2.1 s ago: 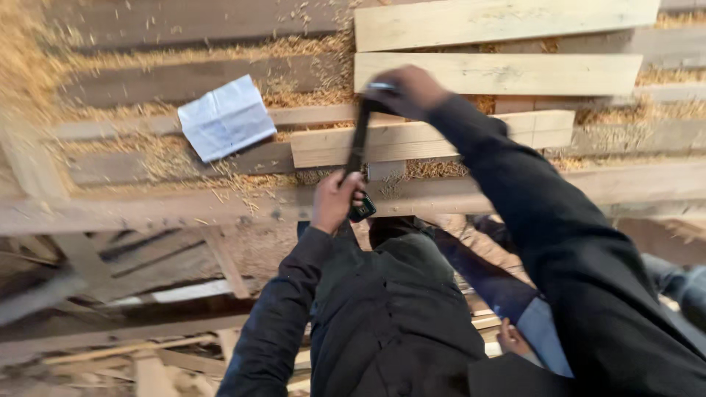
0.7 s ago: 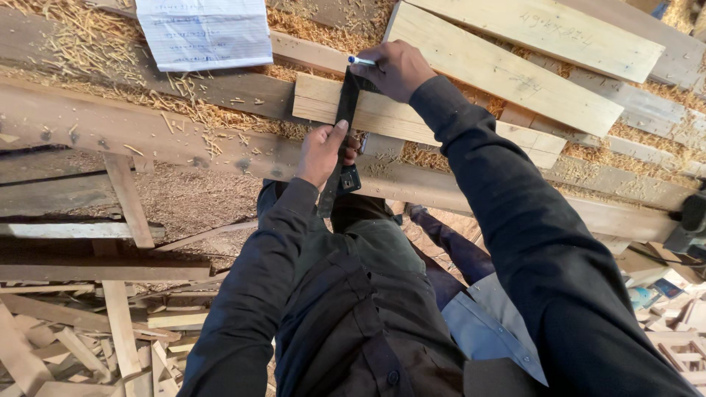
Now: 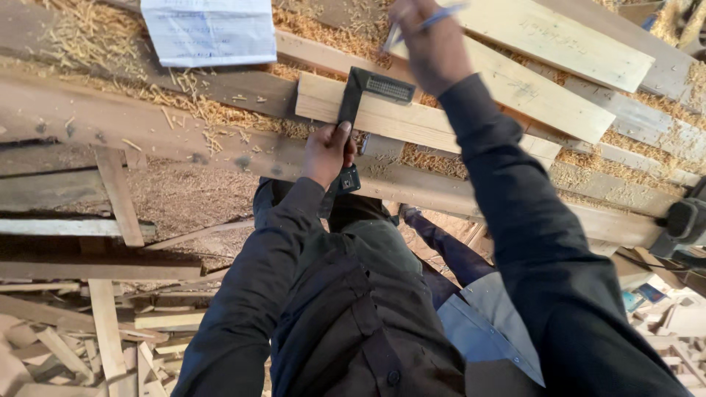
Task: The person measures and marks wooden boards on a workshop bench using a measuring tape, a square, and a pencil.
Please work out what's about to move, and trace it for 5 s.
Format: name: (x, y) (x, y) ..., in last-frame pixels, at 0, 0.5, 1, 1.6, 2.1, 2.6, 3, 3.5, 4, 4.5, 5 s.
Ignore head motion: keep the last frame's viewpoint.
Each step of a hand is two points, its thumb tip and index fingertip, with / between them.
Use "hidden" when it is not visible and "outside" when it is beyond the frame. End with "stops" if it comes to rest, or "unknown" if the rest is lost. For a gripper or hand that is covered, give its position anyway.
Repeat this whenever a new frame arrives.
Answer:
black metal try square: (350, 108) (348, 114) (349, 111) (350, 113) (414, 116) (406, 299) (415, 321) (504, 260) (477, 177) (495, 184) (509, 190)
blue and white pen: (425, 22) (348, 62) (350, 31) (410, 65) (461, 94) (430, 355) (409, 388) (470, 328) (439, 234) (437, 230) (468, 252)
pale wooden board: (425, 128) (425, 128) (425, 128) (425, 128) (425, 128) (425, 126) (425, 127) (414, 126) (407, 135) (413, 145) (414, 144)
pale wooden board: (428, 115) (428, 115) (428, 115) (428, 115) (428, 115) (434, 114) (441, 116) (448, 129) (455, 144) (464, 162) (464, 162)
left hand: (346, 124)/(350, 141) (347, 125)/(351, 140) (346, 125)/(351, 142) (347, 125)/(352, 143) (400, 151)/(388, 149) (418, 157)/(434, 118) (422, 151)/(441, 116) (412, 164)/(444, 142) (443, 206)/(490, 171) (445, 225)/(489, 216) (449, 220)/(490, 214)
right hand: (395, 31)/(387, 41) (338, 89)/(341, 93) (354, 33)/(355, 39) (363, 55)/(363, 37) (434, 105)/(438, 87) (427, 327)/(426, 318) (418, 359)/(415, 353) (480, 297)/(476, 291) (443, 215)/(443, 213) (448, 215)/(446, 214) (479, 244)/(483, 234)

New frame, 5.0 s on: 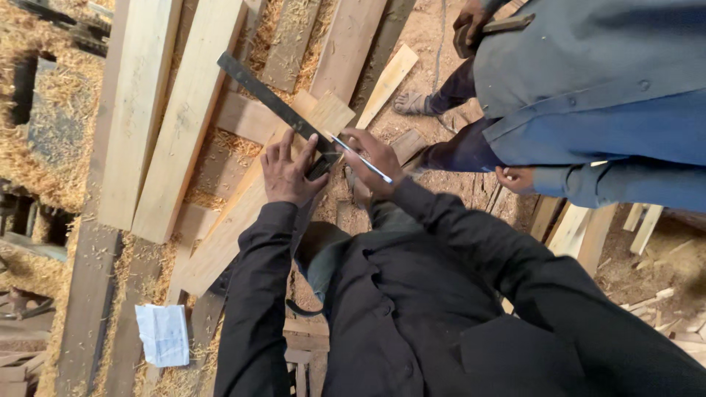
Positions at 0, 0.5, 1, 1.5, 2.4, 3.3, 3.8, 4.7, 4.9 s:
black metal try square: (289, 115) (289, 113) (364, 96) (350, 117) (320, 124) (312, 120) (315, 124) (374, 93) (412, 77)
blue and white pen: (362, 159) (394, 156) (424, 154) (409, 161) (374, 165) (358, 149) (358, 154) (434, 152) (467, 152)
pale wooden board: (265, 195) (266, 194) (266, 195) (255, 184) (289, 211) (285, 222) (283, 224) (268, 202) (221, 138)
left hand: (325, 178)/(315, 137) (324, 176)/(314, 137) (277, 203)/(261, 165) (275, 193)/(248, 155) (345, 178)/(329, 133) (341, 185)/(333, 138) (342, 188)/(333, 140) (275, 207)/(251, 177) (245, 190)/(208, 180)
right hand: (349, 151)/(345, 136) (373, 165)/(382, 168) (400, 146)/(395, 148) (388, 158)/(383, 162) (354, 164)/(359, 174) (354, 146)/(343, 130) (354, 152)/(343, 135) (410, 146)/(404, 148) (435, 141)/(425, 151)

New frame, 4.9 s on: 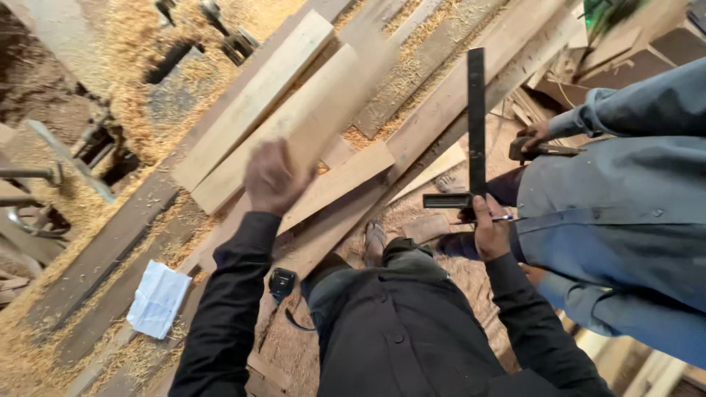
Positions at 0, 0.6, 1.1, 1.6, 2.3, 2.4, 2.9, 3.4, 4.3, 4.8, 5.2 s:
black metal try square: (477, 143) (424, 167) (371, 149) (371, 148) (379, 155) (401, 149) (425, 166) (386, 146) stops
blue and white pen: (502, 218) (460, 224) (402, 191) (431, 191) (417, 198) (441, 206) (464, 225) (424, 195) (425, 166) (433, 180) (420, 199)
pale wooden board: (298, 138) (311, 197) (324, 203) (326, 202) (323, 203) (320, 199) (317, 187) (330, 193) (334, 186) stops
left hand: (310, 176)/(288, 156) (320, 201)/(333, 209) (380, 208)/(382, 164) (379, 204)/(382, 167) (365, 219)/(362, 171) (343, 220)/(341, 174) (326, 203)/(322, 171) (391, 201)/(386, 156) (389, 197)/(396, 162) (392, 195)/(396, 161) (394, 196)/(390, 160)
right hand: (479, 199)/(465, 206) (438, 213)/(431, 220) (387, 187)/(386, 197) (431, 176)/(422, 179) (401, 191)/(397, 197) (423, 191)/(420, 198) (445, 207)/(440, 213) (403, 187)/(398, 191) (416, 160)/(415, 150) (428, 176)/(425, 170) (403, 191)/(400, 198)

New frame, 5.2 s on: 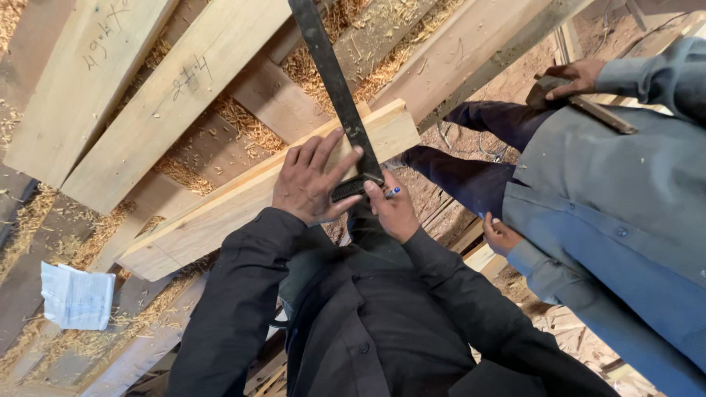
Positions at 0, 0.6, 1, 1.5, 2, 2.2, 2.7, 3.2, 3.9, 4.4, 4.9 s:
black metal try square: (344, 105) (343, 104) (335, 107) (334, 103) (336, 103) (336, 105) (344, 116) (346, 77) (507, 171) (490, 186) (454, 226)
blue and white pen: (393, 192) (393, 184) (436, 169) (399, 182) (396, 181) (424, 210) (443, 221) (372, 131) (501, 215) (490, 224) (452, 267)
pale wooden board: (268, 195) (264, 196) (260, 196) (261, 192) (260, 194) (254, 203) (262, 264) (296, 292) (320, 336) (381, 322) (534, 55)
left hand: (359, 199)/(354, 146) (351, 199)/(362, 143) (352, 200)/(358, 144) (354, 197)/(359, 144) (351, 198)/(359, 144) (350, 198)/(360, 144) (348, 198)/(359, 146) (317, 192)/(307, 152) (260, 226)/(296, 224) (318, 236)/(328, 214) (473, 15)/(465, 4)
right hand: (370, 184)/(365, 182) (374, 178)/(373, 187) (453, 166)/(425, 159) (386, 163)/(382, 145) (385, 165)/(378, 146) (403, 190)/(396, 172) (415, 212)/(414, 203) (361, 135)/(364, 140) (485, 211)/(475, 221) (477, 225)/(467, 227) (446, 265)/(441, 262)

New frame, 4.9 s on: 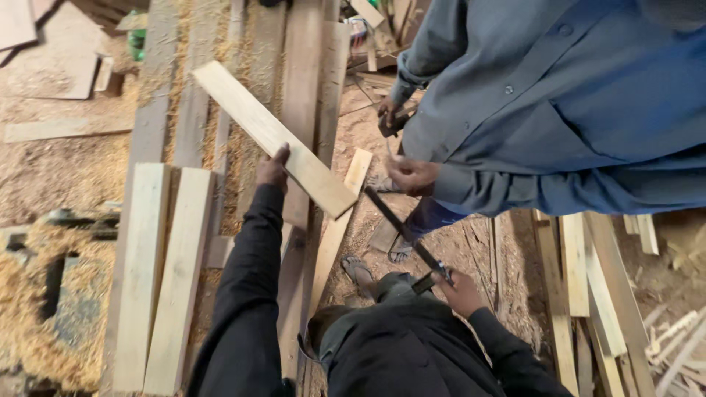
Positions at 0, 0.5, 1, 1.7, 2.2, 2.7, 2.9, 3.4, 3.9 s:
black metal try square: (414, 243) (414, 239) (375, 257) (251, 261) (255, 262) (247, 262) (255, 265) (270, 246) (326, 232)
blue and white pen: (447, 273) (439, 258) (415, 265) (300, 268) (357, 276) (284, 279) (319, 284) (325, 257) (378, 255)
pale wooden board: (276, 140) (274, 120) (274, 120) (274, 120) hidden hidden hidden hidden hidden
pale wooden board: (285, 237) (262, 266) (243, 319) (243, 332) (245, 330) (244, 336) (244, 335) (237, 328) (222, 320)
left hand: (285, 146)/(286, 145) (260, 229)/(241, 217) (256, 318)/(227, 301) (288, 305)/(265, 270) (290, 307)/(270, 270) (288, 307)/(270, 272) (288, 308)/(271, 274) (279, 308)/(239, 283) (256, 300)/(225, 284)
right hand: (435, 275)/(439, 277) (429, 266)/(438, 276) (410, 278)/(423, 286) (290, 282)/(303, 290) (350, 263)/(345, 282) (279, 279)/(268, 267) (303, 286)/(299, 278) (311, 259)/(313, 262) (358, 255)/(357, 258)

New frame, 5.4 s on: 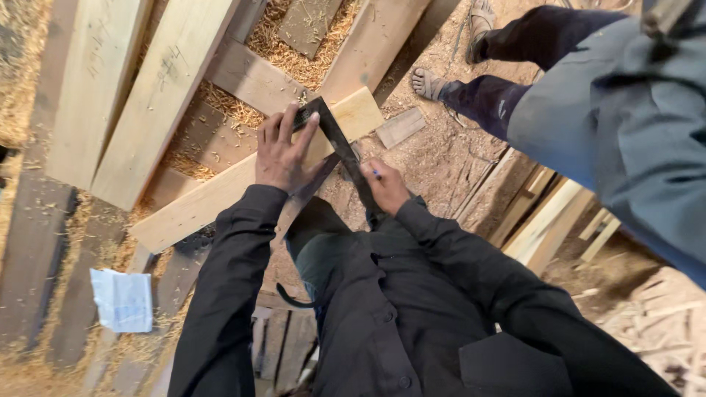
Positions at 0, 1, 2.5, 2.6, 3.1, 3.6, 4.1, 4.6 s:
black metal try square: (336, 138) (332, 139) (332, 128) (357, 102) (507, 116) (457, 131) (365, 132) (343, 144)
blue and white pen: (376, 173) (354, 150) (377, 167) (393, 163) (519, 195) (487, 196) (403, 169) (393, 183)
pale wooden board: (256, 173) (252, 174) (257, 179) (259, 176) (142, 173) (241, 184) (284, 197) (275, 180)
left hand: (322, 162)/(315, 116) (318, 168)/(314, 124) (319, 170)/(290, 127) (300, 175)/(270, 131) (146, 237)/(177, 147) (209, 201)/(212, 184) (319, 181)/(296, 165) (334, 169)/(320, 127)
right hand: (369, 164)/(369, 165) (346, 144)/(337, 122) (365, 165)/(365, 174) (385, 150)/(382, 157) (506, 171)/(487, 180) (469, 181)/(456, 190) (390, 165)/(388, 178) (372, 178)/(370, 190)

